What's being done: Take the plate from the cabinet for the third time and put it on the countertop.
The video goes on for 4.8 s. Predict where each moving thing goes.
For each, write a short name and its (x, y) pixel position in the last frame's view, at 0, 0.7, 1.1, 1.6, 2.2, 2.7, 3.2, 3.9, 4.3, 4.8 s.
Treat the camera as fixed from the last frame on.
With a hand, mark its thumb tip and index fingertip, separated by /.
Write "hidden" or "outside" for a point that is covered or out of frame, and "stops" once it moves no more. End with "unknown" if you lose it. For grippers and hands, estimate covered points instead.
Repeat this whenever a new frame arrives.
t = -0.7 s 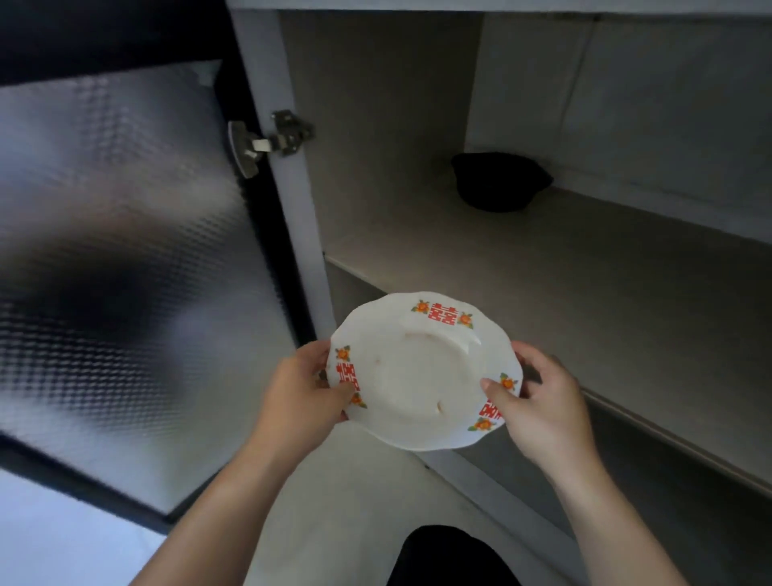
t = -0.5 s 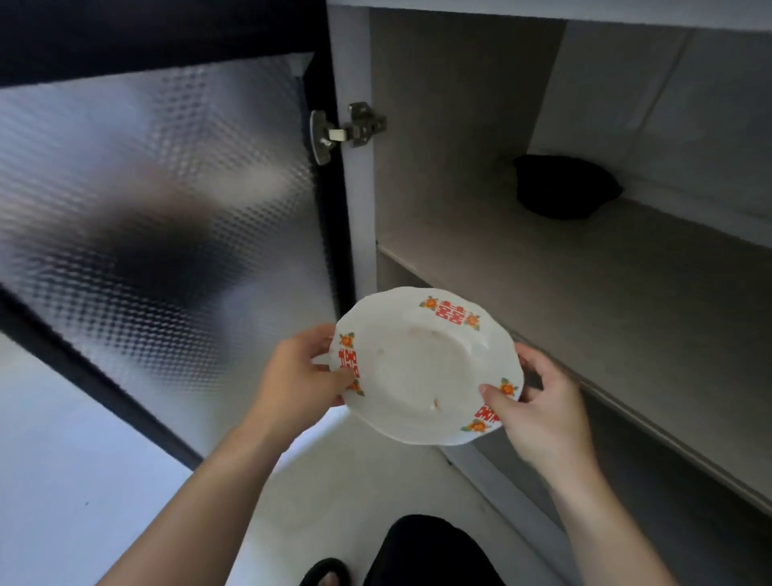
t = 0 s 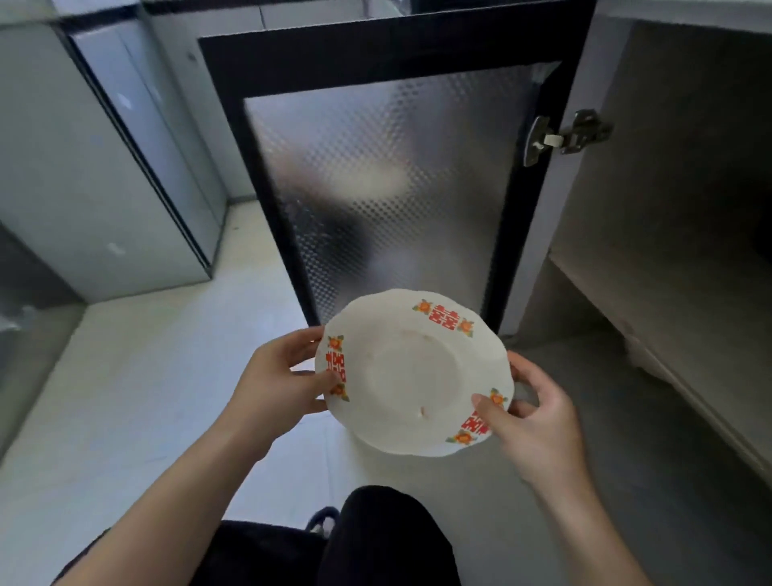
white scalloped plate with red and orange pattern: (414, 372) (267, 385) (125, 328) outside outside outside outside outside outside outside
left hand: (338, 377)/(340, 333) (189, 417)/(180, 369) (32, 375)/(26, 329) unknown
right hand: (470, 402)/(492, 355) (325, 394)/(335, 348) (187, 326)/(195, 273) outside outside outside outside outside outside outside

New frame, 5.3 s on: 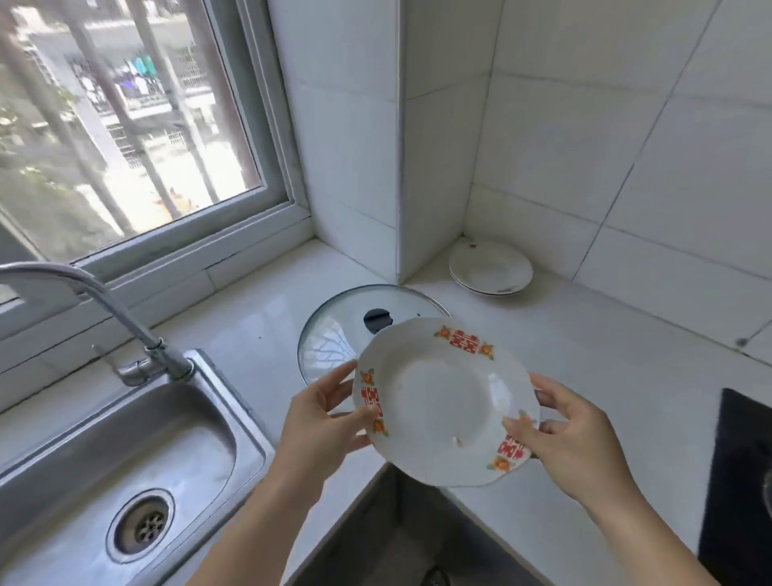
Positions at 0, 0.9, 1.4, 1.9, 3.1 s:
white scalloped plate with red and orange pattern: (445, 401) (512, 276) (492, 274) (490, 272) (489, 265)
left hand: (382, 411)/(361, 359) (468, 277)/(469, 253) (457, 280)/(452, 264) (458, 269)/(447, 256) (457, 268)/(451, 254)
right hand: (503, 420)/(515, 378) (548, 293)/(553, 276) (523, 282)/(527, 271) (519, 281)/(524, 274) (517, 274)/(529, 261)

